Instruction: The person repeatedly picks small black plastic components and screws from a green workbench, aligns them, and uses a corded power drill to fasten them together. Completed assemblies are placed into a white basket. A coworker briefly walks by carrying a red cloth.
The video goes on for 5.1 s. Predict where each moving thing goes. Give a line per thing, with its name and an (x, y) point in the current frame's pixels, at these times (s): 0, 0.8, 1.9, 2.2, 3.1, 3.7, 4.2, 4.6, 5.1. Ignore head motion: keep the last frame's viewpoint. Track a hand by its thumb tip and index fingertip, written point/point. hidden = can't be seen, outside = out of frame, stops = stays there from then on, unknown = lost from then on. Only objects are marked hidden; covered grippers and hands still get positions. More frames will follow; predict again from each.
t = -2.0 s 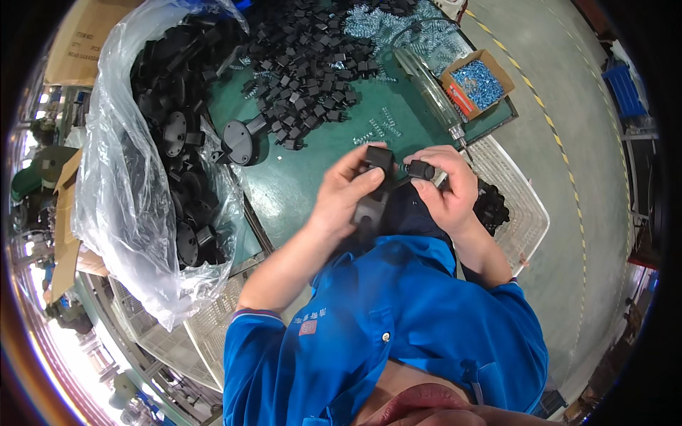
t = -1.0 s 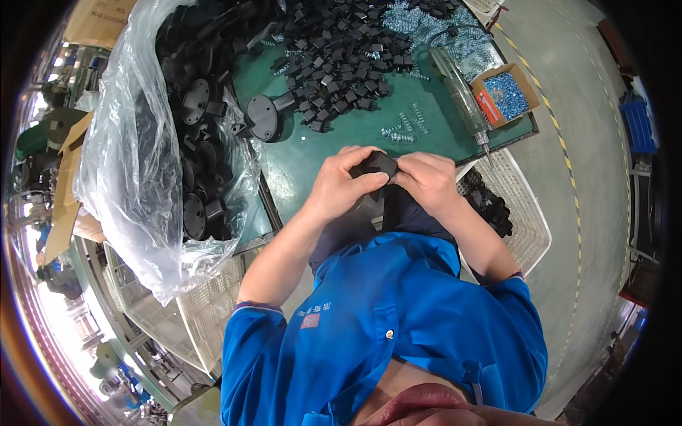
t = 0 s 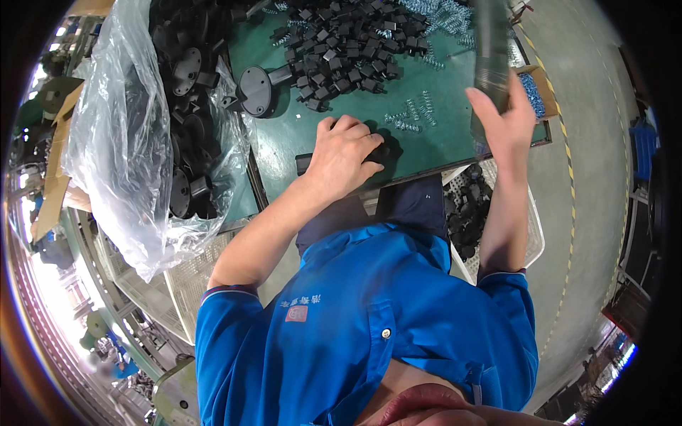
black plastic round housing: (341, 160) (346, 160) (349, 157) (379, 190) hidden hidden hidden hidden hidden
green corded power drill: (490, 64) (487, 119) (458, 111) (469, 27) (476, 88) stops
small metal coil spring: hidden hidden hidden hidden hidden hidden hidden (465, 104) (477, 112)
left hand: (373, 168)/(378, 142) (380, 168)/(384, 143) (384, 167)/(385, 145) (406, 182)/(408, 159) (455, 197)/(461, 186) (393, 115)/(392, 106) (398, 95)/(403, 86) (456, 103)/(462, 93) (478, 118)/(477, 107)
right hand: (468, 95)/(489, 68) (413, 138)/(468, 71) (390, 139)/(420, 77) (464, 66)/(487, 29) (519, 96)/(524, 92) (510, 100)/(513, 93) (533, 143)/(537, 134) (489, 164)/(498, 158) (493, 176)/(501, 170)

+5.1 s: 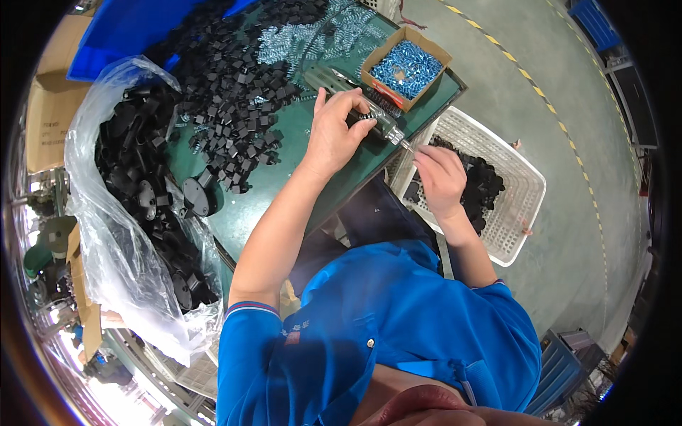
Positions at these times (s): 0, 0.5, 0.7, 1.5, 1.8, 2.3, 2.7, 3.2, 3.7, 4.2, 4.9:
small metal coil spring: (364, 116) (353, 154) (323, 195) (264, 221) (274, 225) (282, 212) (290, 210) (291, 224) hidden hidden (299, 228)
small black plastic block: hidden hidden hidden (279, 222) (279, 222) (294, 215) (306, 210) (302, 222) (297, 233) (293, 239) (309, 236)
small blue metal screw: (415, 152) (422, 155) (421, 155) (426, 143) hidden hidden hidden hidden hidden hidden hidden
left hand: (369, 120)/(361, 112) (351, 158)/(341, 150) (321, 197)/(313, 190) (268, 226)/(258, 223) (274, 233)/(266, 227) (277, 221)/(276, 213) (285, 215)/(285, 207) (295, 226)/(292, 218) (294, 225)/(295, 218) (292, 228)/(302, 225) (301, 228)/(306, 224)
right hand: (420, 160)/(423, 150) (425, 159)/(422, 150) (425, 158)/(423, 150) (423, 149)/(431, 138) (307, 223)/(295, 205) (299, 219)/(287, 206) (312, 214)/(304, 200) (314, 231)/(294, 214) (300, 244)/(285, 212) (301, 240)/(290, 225) (309, 241)/(302, 226)

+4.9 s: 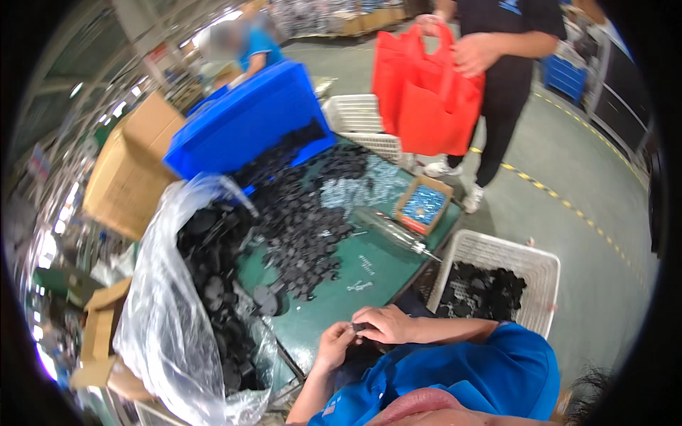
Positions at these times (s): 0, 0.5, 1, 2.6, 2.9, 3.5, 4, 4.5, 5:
black plastic round housing: (266, 299) (266, 299) (266, 299) (294, 310) (310, 315) (319, 318) (358, 316) (363, 318) (371, 317)
small metal coil spring: (353, 327) hidden hidden (369, 302) (377, 292) (384, 273) hidden hidden hidden
small black plastic block: (363, 327) (355, 325) (375, 293) (377, 290) (386, 281) (394, 266) (360, 290) (362, 289) (370, 287)
left hand: (353, 330)/(357, 328) (351, 326)/(351, 323) (298, 333)/(290, 325) (308, 323)/(303, 309) (326, 322)/(316, 308) (325, 313)/(318, 296) (340, 300)/(352, 286) (344, 301)/(358, 288) (348, 299)/(367, 288)
right hand: (362, 334)/(357, 320) (354, 330)/(350, 319) (377, 300)/(377, 289) (381, 301)/(374, 281) (386, 290)/(382, 279) (391, 276)/(391, 264) (358, 299)/(361, 283) (358, 299)/(363, 283) (363, 299)/(369, 280)

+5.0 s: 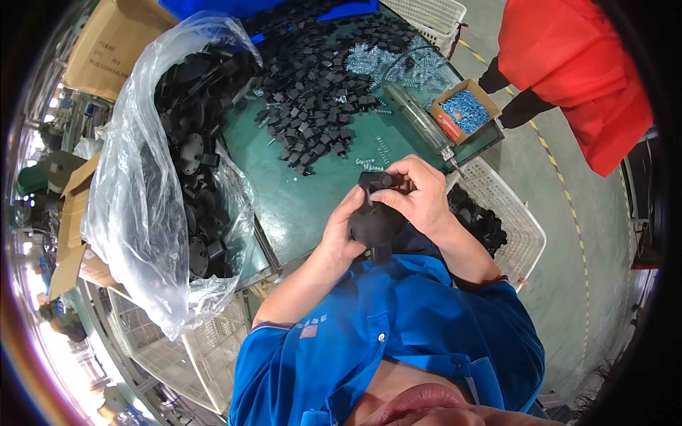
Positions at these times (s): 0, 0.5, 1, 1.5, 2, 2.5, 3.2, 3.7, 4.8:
black plastic round housing: (375, 217) (375, 214) (374, 210) (346, 207) (344, 206) (346, 212) (325, 189) (321, 198) (323, 200)
small black plastic block: (392, 182) (392, 181) (390, 180) (366, 187) (363, 183) (362, 187) hidden hidden hidden
left hand: (355, 188)/(378, 180) (359, 187)/(376, 176) (365, 191)/(373, 172) (349, 197)/(351, 171) (343, 193)/(344, 167) (347, 197)/(350, 172) (343, 202)/(341, 182) (347, 203)/(343, 181) (353, 199)/(348, 181)
right hand: (376, 194)/(390, 173) (385, 189)/(395, 174) (387, 194)/(390, 177) (365, 197)/(365, 179) (363, 195)/(366, 177) (362, 200)/(366, 182) (352, 195)/(359, 189) (470, 114)/(469, 107) (470, 104)/(470, 101)

